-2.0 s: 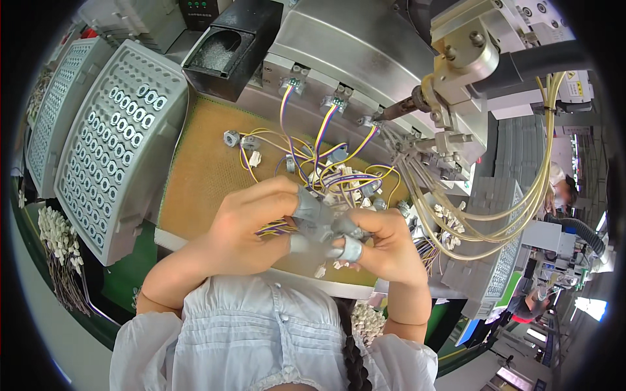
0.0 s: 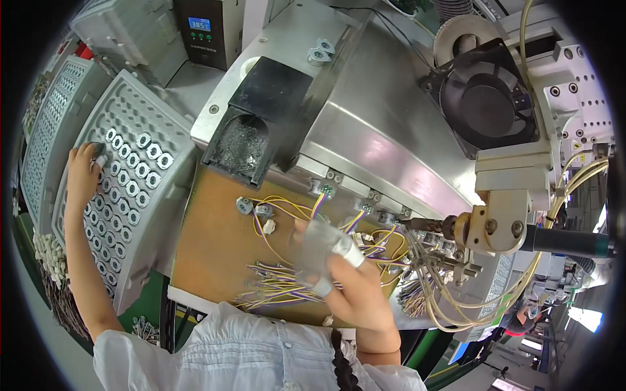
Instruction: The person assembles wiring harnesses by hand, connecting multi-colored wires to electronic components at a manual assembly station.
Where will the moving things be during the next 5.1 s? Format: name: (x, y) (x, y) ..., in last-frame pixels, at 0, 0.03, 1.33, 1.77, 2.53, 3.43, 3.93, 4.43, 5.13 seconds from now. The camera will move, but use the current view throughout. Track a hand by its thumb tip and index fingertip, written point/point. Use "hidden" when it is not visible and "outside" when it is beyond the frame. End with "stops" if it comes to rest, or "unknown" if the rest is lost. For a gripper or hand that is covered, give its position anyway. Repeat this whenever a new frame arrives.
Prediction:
round metal component: (100, 152) (98, 153) (350, 316) (354, 316) (397, 303) (423, 257) (433, 234) stops
yellow and purple wire harness: (318, 256) (316, 255) (361, 322) (361, 321) (375, 307) (420, 261) (420, 254) stops
left hand: (92, 160)/(94, 147) (94, 163)/(95, 150) (319, 301)/(338, 285) (327, 306)/(344, 288) (294, 272)/(304, 253) (259, 243)/(272, 238) (258, 242)/(268, 232) (246, 251)/(255, 241) (175, 190)/(184, 166)
right hand: (307, 279)/(306, 260) (310, 274)/(307, 254) (351, 314)/(355, 308) (356, 313)/(359, 308) (386, 302)/(380, 282) (445, 262)/(431, 250) (440, 269)/(439, 255) (312, 269)/(316, 257) (260, 220)/(260, 198)

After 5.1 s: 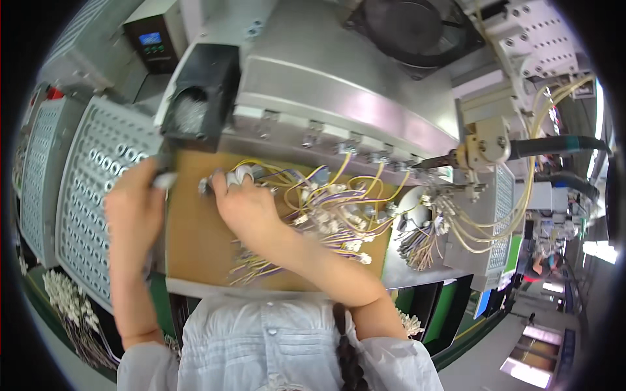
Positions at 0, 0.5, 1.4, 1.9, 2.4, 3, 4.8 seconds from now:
round metal component: hidden (106, 158) (234, 219) (243, 228) (249, 218) (294, 177) (259, 131)
yellow and purple wire harness: hidden hidden (265, 228) (275, 234) (275, 236) (282, 214) (252, 177)
left hand: (148, 184)/(151, 160) (97, 174)/(96, 155) (240, 232)/(238, 202) (240, 240)/(240, 218) (249, 230)/(253, 206) (249, 224)/(258, 214) (97, 174)/(94, 157)
right hand: (232, 196)/(226, 174) (262, 220)/(249, 192) (259, 236)/(267, 224) (275, 244)/(279, 234) (276, 231)/(273, 224) (306, 177)/(286, 178) (282, 241)/(289, 230)

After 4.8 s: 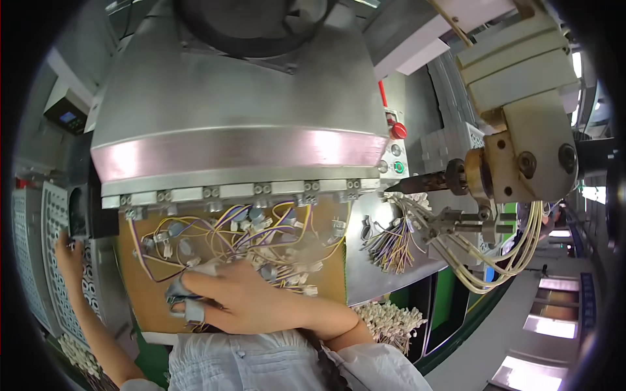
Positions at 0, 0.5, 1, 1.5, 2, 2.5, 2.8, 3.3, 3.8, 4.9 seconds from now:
round metal component: hidden (167, 282) (169, 308) (171, 275) (175, 221) (170, 207) stops
round metal component: hidden hidden hidden hidden hidden hidden (49, 241) (140, 311) (187, 312) (228, 210)
yellow and purple wire harness: (186, 288) (199, 291) (195, 311) (177, 299) (183, 254) (180, 244) stops
yellow and purple wire harness: hidden hidden hidden hidden hidden hidden (226, 302) (213, 296) (223, 315) (230, 243)
left hand: (69, 246)/(62, 232) (168, 295)/(152, 266) (171, 310)/(158, 299) (164, 286)/(157, 276) (179, 310)/(177, 305) (172, 304)/(165, 296) (53, 248)/(43, 235) (137, 305)/(121, 285) (187, 316)/(179, 300) (130, 321)/(99, 289)
right hand: (184, 310)/(190, 297) (197, 297)/(198, 286) (195, 309)/(201, 301) (189, 285)/(183, 270) (194, 214)/(187, 217) (219, 308)/(210, 290) (219, 299)/(220, 288) (207, 303)/(207, 294) (207, 318)/(212, 307) (241, 210)/(225, 214)

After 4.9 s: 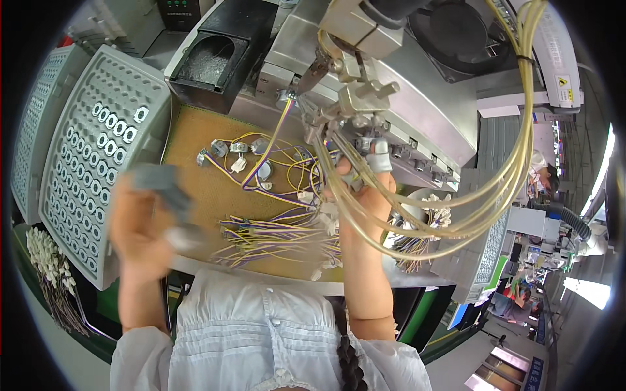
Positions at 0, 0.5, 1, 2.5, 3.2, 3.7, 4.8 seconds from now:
round metal component: (366, 146) hidden hidden hidden hidden (366, 132) (366, 132)
round metal component: hidden hidden (86, 147) (326, 242) (385, 212) hidden hidden
round metal component: hidden hidden hidden hidden hidden (75, 115) (309, 239)
yellow and purple wire harness: (342, 176) (353, 162) stops
yellow and purple wire harness: hidden (301, 231) (320, 225) (335, 261) (367, 222) hidden hidden
yellow and purple wire harness: hidden hidden hidden hidden hidden (291, 231) (330, 254)
left hand: (181, 220)/(152, 167) (75, 123)/(72, 114) (91, 149)/(84, 138) (292, 249)/(305, 231) (248, 240)/(254, 232) (74, 124)/(73, 104) (275, 242)/(294, 225)
right hand: (377, 150)/(346, 149) (298, 235)/(296, 217) (320, 227)/(317, 219) (327, 256)/(318, 234) (370, 213)/(377, 187) (284, 239)/(291, 230) (316, 258)/(328, 247)

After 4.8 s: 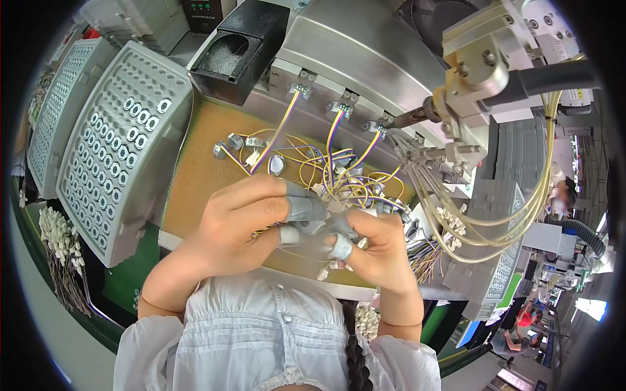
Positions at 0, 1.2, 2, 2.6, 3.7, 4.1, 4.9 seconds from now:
round metal component: (313, 227) (399, 200) hidden hidden hidden hidden (429, 161)
round metal component: hidden hidden hidden (129, 96) (331, 232) (408, 219) (424, 204)
yellow and purple wire harness: (333, 244) (376, 210) hidden hidden hidden hidden (420, 186)
yellow and purple wire harness: hidden hidden (345, 219) (359, 225) (343, 253) (377, 232) (395, 209)
left hand: (281, 227)/(298, 209) (276, 240)/(280, 230) (245, 211)/(254, 197) (128, 112)/(120, 92) (299, 227)/(318, 217) (228, 200)/(231, 184) (234, 200)/(243, 189)
right hand: (319, 245)/(332, 238) (437, 208)/(405, 194) (341, 226)/(352, 210) (360, 223)/(355, 215) (335, 245)/(332, 240) (414, 228)/(395, 216) (452, 200)/(429, 186)

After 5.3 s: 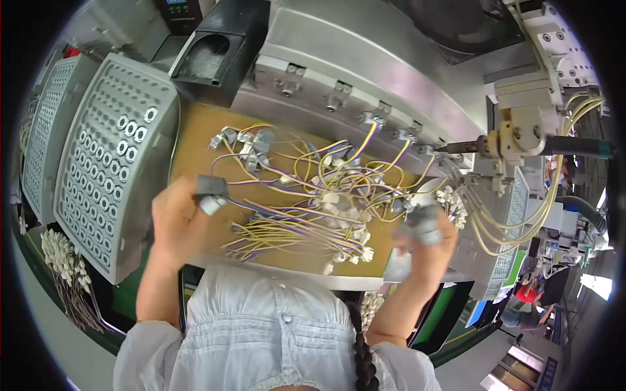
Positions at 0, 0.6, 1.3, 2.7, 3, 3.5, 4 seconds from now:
round metal component: (421, 210) (231, 209) (267, 189) (306, 163) (309, 138) (275, 87) (275, 87)
round metal component: hidden hidden (108, 161) hidden hidden hidden (144, 127)
yellow and purple wire harness: (391, 223) hidden hidden (299, 196) (304, 177) (282, 127) (282, 127)
left hand: (218, 195)/(217, 184) (76, 154)/(75, 137) (108, 177)/(92, 154) (257, 199)/(264, 168) (224, 215)/(228, 204) (248, 196)/(248, 186) (144, 141)/(145, 119)
right hand: (415, 219)/(402, 208) (245, 224)/(244, 213) (262, 202)/(262, 198) (307, 177)/(300, 170) (331, 136)/(301, 142) (296, 107)/(277, 107) (316, 199)/(311, 176)

